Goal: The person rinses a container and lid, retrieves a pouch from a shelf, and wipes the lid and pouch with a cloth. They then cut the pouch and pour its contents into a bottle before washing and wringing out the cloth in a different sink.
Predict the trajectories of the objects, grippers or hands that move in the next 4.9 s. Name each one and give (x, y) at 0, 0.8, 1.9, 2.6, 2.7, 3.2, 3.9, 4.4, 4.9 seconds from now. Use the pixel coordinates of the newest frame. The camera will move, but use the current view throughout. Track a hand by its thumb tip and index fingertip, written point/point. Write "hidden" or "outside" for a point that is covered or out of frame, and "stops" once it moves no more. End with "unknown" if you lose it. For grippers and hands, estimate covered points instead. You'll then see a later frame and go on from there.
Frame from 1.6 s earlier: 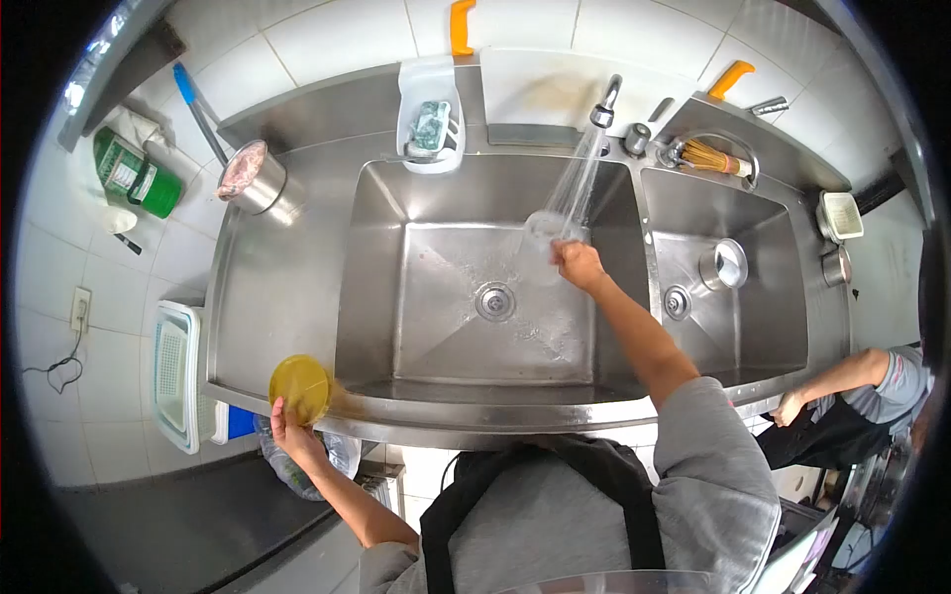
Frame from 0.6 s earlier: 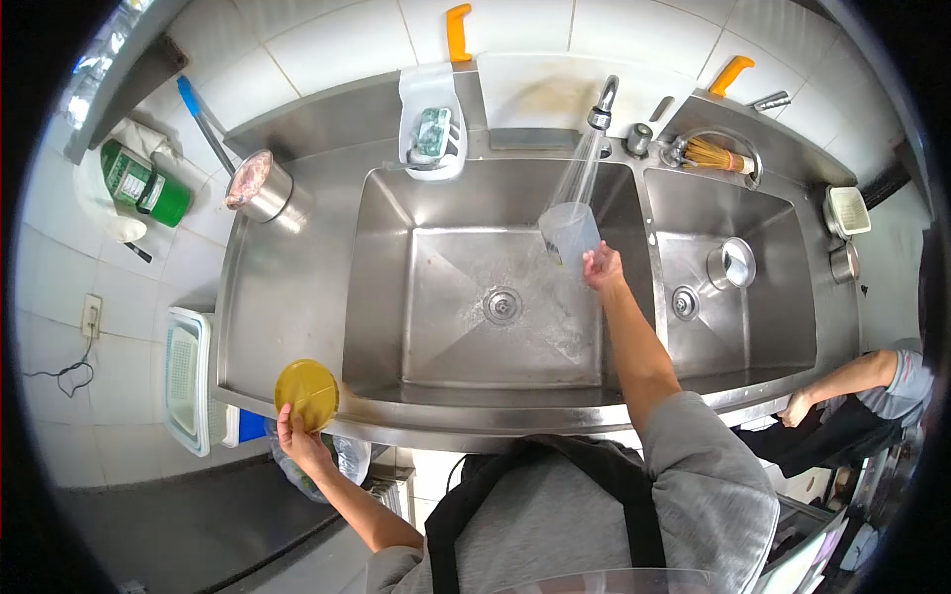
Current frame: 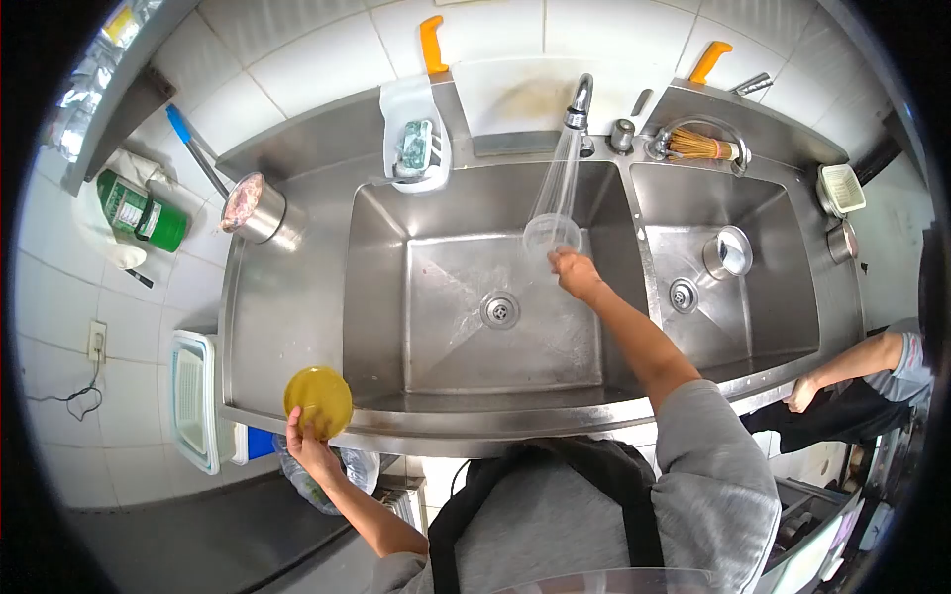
clear plastic jar with blue label: (551, 241) (554, 246) (546, 254) (531, 258) (563, 234) (556, 247) (557, 226) (555, 223) (529, 262)
yellow round lid: (318, 402) (329, 396) (331, 393) (336, 394) (337, 391) (338, 386) (354, 371) (375, 354) (403, 323)
left hand: (308, 422)/(299, 408) (318, 411)/(310, 400) (320, 413)/(312, 400) (323, 412)/(315, 399) (324, 410)/(316, 397) (326, 405)/(317, 391) (335, 387)/(331, 372) (353, 368)/(352, 354) (379, 332)/(353, 308)
right hand: (556, 271)/(555, 264) (543, 255)/(557, 244) (548, 246)/(558, 249) (541, 258)/(548, 249) (557, 256)/(560, 248) (557, 259)/(554, 251) (562, 237)/(569, 235) (554, 244)/(557, 234) (568, 256)/(556, 261)

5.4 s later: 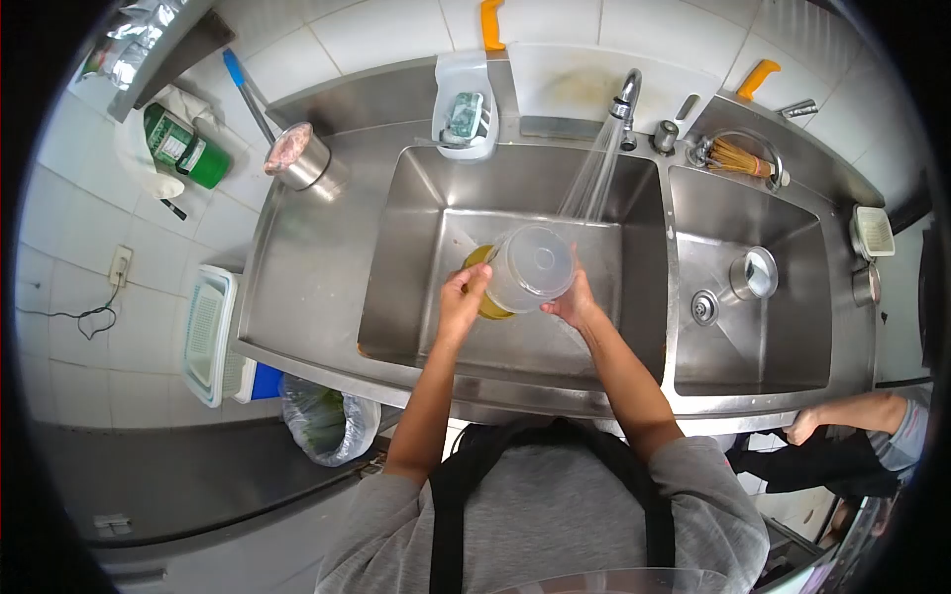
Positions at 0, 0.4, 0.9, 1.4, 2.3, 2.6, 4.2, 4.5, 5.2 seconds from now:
clear plastic jar with blue label: (529, 267) (564, 273) (545, 293) (493, 308) (444, 315) (426, 329) (540, 216) (504, 307) (517, 308)
yellow round lid: (484, 282) (513, 273) (499, 288) (447, 313) (399, 319) (383, 335) (435, 239) (450, 321) (476, 301)
left hand: (481, 273)/(482, 267) (515, 285)/(492, 243) (509, 308)/(500, 274) (455, 337)/(439, 293) (381, 333)/(420, 303) (372, 353)/(398, 327) (477, 303)/(409, 187) (458, 321)/(442, 275) (494, 346)/(466, 271)
right hand: (563, 251)/(535, 260) (600, 244)/(559, 244) (557, 286)/(562, 268) (571, 350)/(549, 311) (595, 190)/(582, 186) (619, 130)/(637, 138) (603, 201)/(567, 183) (581, 304)/(566, 261) (542, 290)/(506, 278)

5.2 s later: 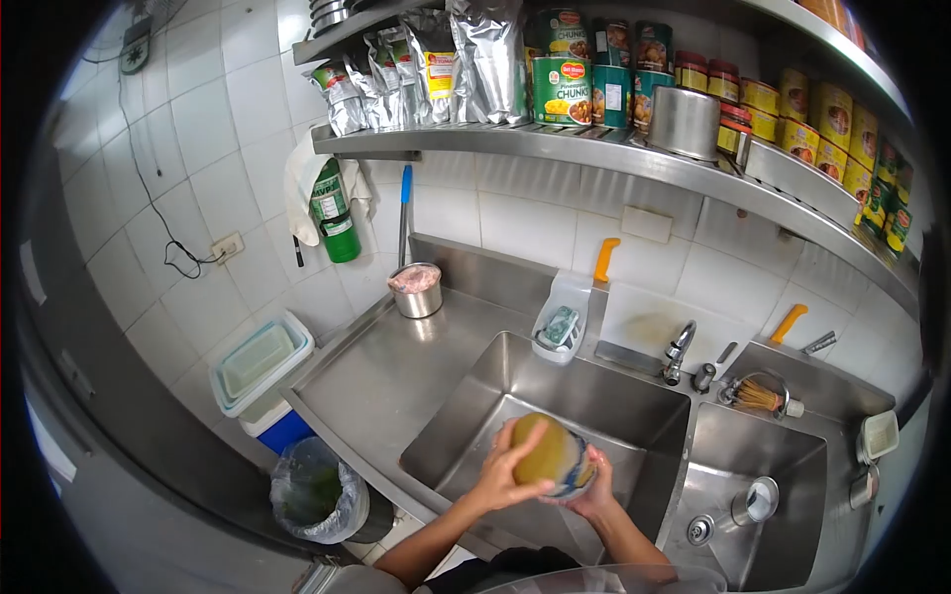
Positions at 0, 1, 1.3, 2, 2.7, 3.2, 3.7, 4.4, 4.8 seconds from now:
clear plastic jar with blue label: (565, 463) (631, 485) (618, 475) (602, 471) (464, 480) outside outside hidden hidden
yellow round lid: (539, 450) (626, 462) (612, 453) (597, 449) (448, 463) outside outside hidden hidden
silver foil pouch with yellow label: (490, 68) (480, 61) (464, 67) (377, 327) hidden hidden hidden hidden hidden
left hand: (547, 476)/(543, 427) (512, 78)/(444, 52) (481, 62)/(409, 61) (353, 359)/(373, 345) unknown
right hand: (584, 458)/(560, 446) (665, 478)/(630, 470) (654, 468)/(617, 459) (634, 461)/(592, 457) (482, 466)/(451, 478) outside outside unknown

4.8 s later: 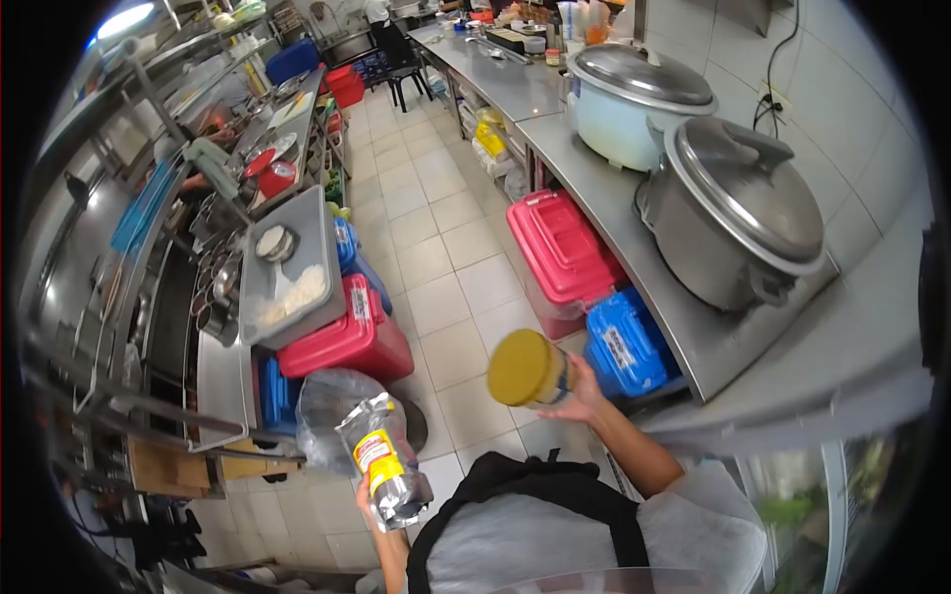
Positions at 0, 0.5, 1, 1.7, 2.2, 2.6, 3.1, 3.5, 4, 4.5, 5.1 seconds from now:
clear plastic jar with blue label: (544, 376) (537, 229) (516, 127) (495, 88) (516, 67) (524, 57) (535, 60) (527, 50) stops
yellow round lid: (522, 367) (528, 217) (508, 120) (497, 81) (507, 62) (522, 52) (539, 56) (533, 48) stops
silver foil pouch with yellow label: (383, 460) (385, 221) (464, 108) (510, 75) stops
pink cloth: hidden hidden hidden (597, 38) (597, 38) (597, 38) (597, 38) (598, 37) (610, 44) (513, 33) (509, 34)
left hand: (366, 477)/(380, 461) (375, 218)/(390, 222) (457, 96)/(467, 104) (476, 66)/(499, 52) (508, 54)/(519, 62) (512, 55)/(527, 39) (531, 67)/(546, 53) (485, 57)/(492, 53) (463, 53)/(466, 52) (497, 35)/(505, 39) (499, 35)/(510, 37)
right hand: (577, 355)/(541, 363) (563, 221)/(530, 219) (537, 123)/(518, 121) (507, 82)/(505, 87) (518, 67)/(530, 75) (541, 62)/(533, 62) (536, 79)/(541, 82) (591, 37)/(595, 38) (608, 38)/(613, 40) (526, 29)/(523, 27) (516, 40)/(511, 41)

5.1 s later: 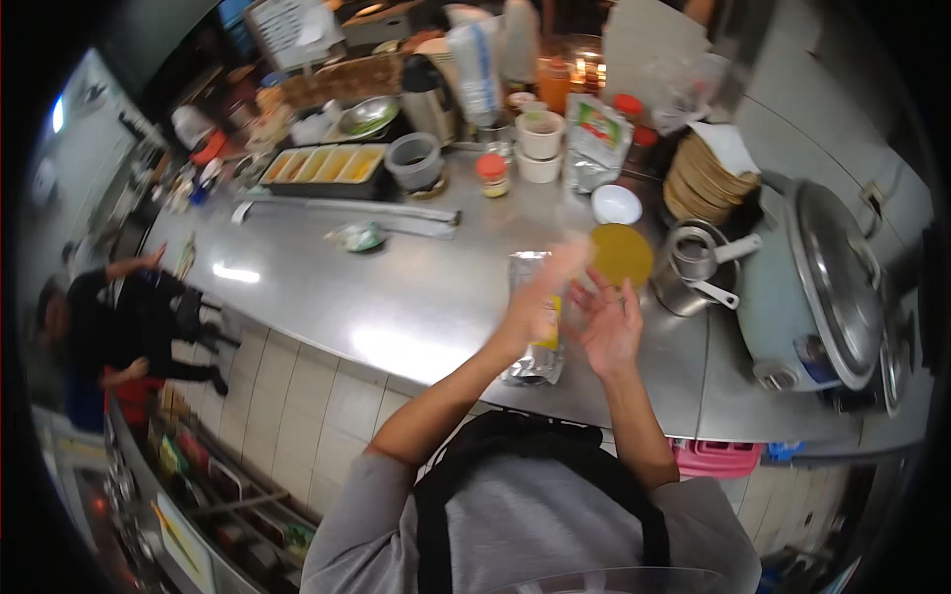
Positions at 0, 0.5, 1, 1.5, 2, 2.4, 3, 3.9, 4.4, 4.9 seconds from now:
clear plastic jar with blue label: (615, 273) (615, 273) (615, 273) (614, 298) (629, 342) (613, 323) (547, 259) (541, 217) (564, 212) (557, 210)
yellow round lid: (618, 255) (618, 255) (618, 255) (625, 276) (632, 317) (588, 291) (513, 267) (546, 192) (565, 188) (561, 189)
pink cloth: (566, 264) (573, 294) (604, 234) (698, 254) (649, 351) (640, 326) (582, 281) (610, 297) (609, 291) (594, 335)
left hand: (563, 302)/(581, 277) (651, 330)/(670, 285) (556, 283)/(557, 271) (636, 311)/(635, 234) (618, 358)/(637, 279) (596, 333)/(612, 247) (532, 269)/(503, 224) (573, 221)/(537, 167) (590, 199)/(565, 179) (372, 418)/(361, 415)
right hand: (611, 283)/(581, 282) (606, 293)/(577, 282) (594, 237)/(619, 225) (721, 260)/(696, 242) (673, 326)/(649, 313) (625, 290)/(601, 275) (608, 255)/(582, 238) (595, 290)/(619, 268) (589, 289)/(606, 261) (581, 346)/(581, 325)

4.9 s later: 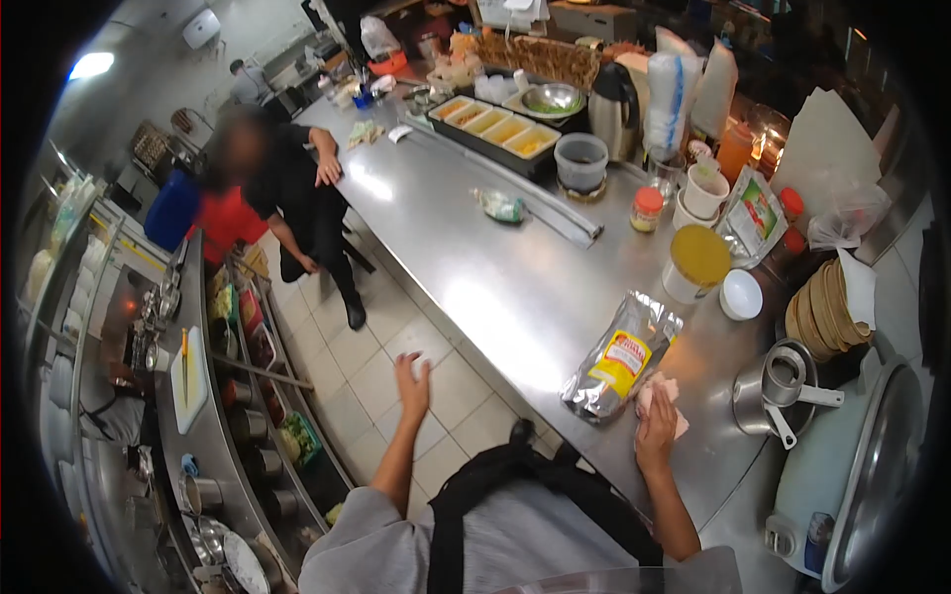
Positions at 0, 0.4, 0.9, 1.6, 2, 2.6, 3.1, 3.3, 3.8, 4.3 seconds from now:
pink cloth: (661, 404) (609, 308) (582, 301) (460, 240) (460, 240) (460, 240) (460, 240) hidden hidden hidden
small green and red pouch: (501, 205) (501, 205) (501, 205) (509, 209) (524, 227) (505, 436) (592, 575) outside outside hidden
left hand: (430, 368)/(422, 361) (416, 466)/(412, 461) (352, 451)/(356, 450) (342, 360)/(347, 360) (363, 306)/(366, 308) (440, 397)/(478, 398) (570, 591)/(587, 590) outside outside unknown
right hand: (645, 408)/(656, 389) (598, 306)/(609, 286) (537, 309)/(569, 285) (447, 200)/(459, 186) (494, 226)/(514, 213) (486, 452)/(507, 441) outside outside unknown

